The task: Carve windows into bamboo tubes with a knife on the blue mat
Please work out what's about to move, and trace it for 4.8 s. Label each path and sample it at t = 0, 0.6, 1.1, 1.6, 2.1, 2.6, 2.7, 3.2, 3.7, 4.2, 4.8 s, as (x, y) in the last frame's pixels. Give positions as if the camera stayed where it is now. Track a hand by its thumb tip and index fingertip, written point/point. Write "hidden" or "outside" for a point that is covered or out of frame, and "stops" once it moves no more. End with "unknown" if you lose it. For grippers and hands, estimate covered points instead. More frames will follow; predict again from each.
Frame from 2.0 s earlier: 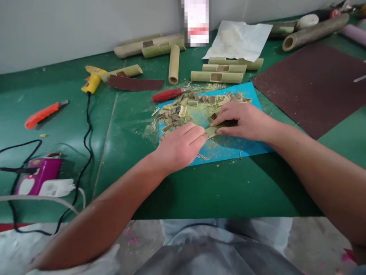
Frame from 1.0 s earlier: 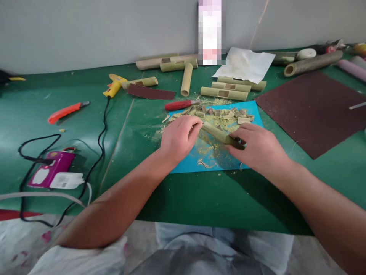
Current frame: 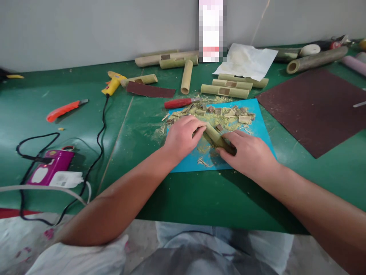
left hand: (194, 127)/(195, 128) (201, 132)/(201, 135) (202, 133)/(201, 137) (201, 132)/(202, 135) (201, 132)/(200, 135) (201, 132)/(200, 136) (202, 133)/(201, 137) (199, 131)/(198, 135) (200, 132)/(198, 138) (202, 135)/(198, 142) (201, 133)/(197, 139)

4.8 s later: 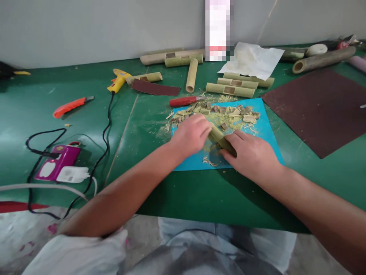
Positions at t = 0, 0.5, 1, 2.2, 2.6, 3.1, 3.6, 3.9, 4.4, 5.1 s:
left hand: (205, 131)/(201, 137) (204, 131)/(201, 136) (205, 133)/(203, 138) (206, 133)/(204, 137) (207, 134)/(203, 141) (206, 135)/(205, 140) (204, 132)/(202, 136) (201, 129)/(199, 135) (204, 132)/(203, 136) (198, 128)/(199, 129)

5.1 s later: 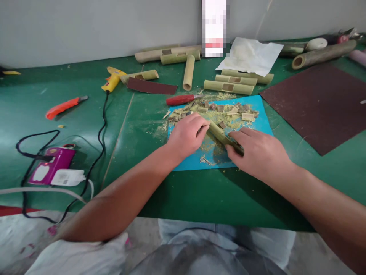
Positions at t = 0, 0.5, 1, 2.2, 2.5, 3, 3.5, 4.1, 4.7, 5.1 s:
small dark piece of sandpaper: (200, 131) hidden hidden hidden hidden (208, 137) (202, 129) (201, 129) (200, 128) hidden
left hand: (197, 126)/(198, 128) (204, 131)/(203, 134) (207, 135)/(206, 139) (208, 132)/(206, 137) (203, 126)/(202, 128) (208, 134)/(207, 138) (206, 131)/(205, 135) (208, 134)/(207, 137) (201, 127)/(203, 128) (210, 137)/(210, 140)
right hand: (220, 144)/(222, 144) (217, 148)/(220, 148) (217, 148)/(221, 149) (219, 144)/(223, 149) (220, 150)/(223, 147) (217, 147)/(221, 150) (217, 147)/(222, 151) (217, 147)/(221, 150) (217, 147)/(220, 149) (220, 150)/(224, 153)

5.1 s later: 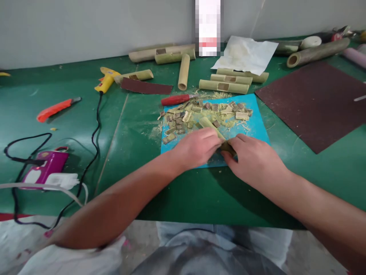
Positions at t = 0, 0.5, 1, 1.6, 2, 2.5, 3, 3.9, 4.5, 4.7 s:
left hand: (206, 137)/(207, 140) (205, 136)/(204, 140) (205, 135)/(203, 140) (206, 137)/(203, 143) (204, 133)/(201, 139) (202, 131)/(201, 136) (201, 128)/(200, 133) (205, 135)/(203, 140) (205, 135)/(203, 140) (204, 132)/(203, 136)

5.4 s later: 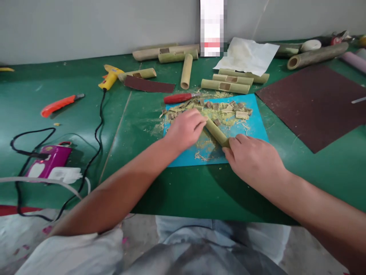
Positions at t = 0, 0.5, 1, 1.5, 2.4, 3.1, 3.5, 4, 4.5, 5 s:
small dark piece of sandpaper: (198, 126) (197, 124) (196, 124) (197, 125) (198, 126) hidden hidden (198, 128) (211, 146) (204, 135)
left hand: (202, 128)/(201, 130) (201, 127)/(200, 130) (197, 125)/(199, 127) (205, 133)/(202, 139) (202, 129)/(202, 132) (200, 130)/(201, 130) (206, 135)/(206, 137) (197, 126)/(198, 127) (207, 138)/(209, 139) (203, 131)/(203, 133)

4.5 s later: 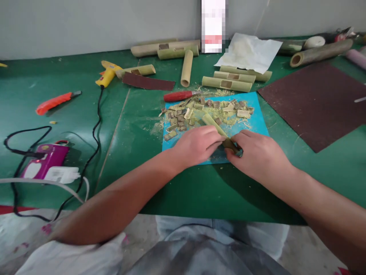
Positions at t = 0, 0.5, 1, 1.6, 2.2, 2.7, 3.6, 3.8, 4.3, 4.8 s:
small dark piece of sandpaper: (213, 144) (206, 132) (199, 121) hidden hidden hidden hidden hidden hidden (197, 120)
left hand: (208, 136)/(210, 137) (204, 128)/(204, 131) (204, 127)/(204, 129) (205, 130)/(204, 134) (206, 133)/(207, 134) (207, 133)/(205, 138) unknown

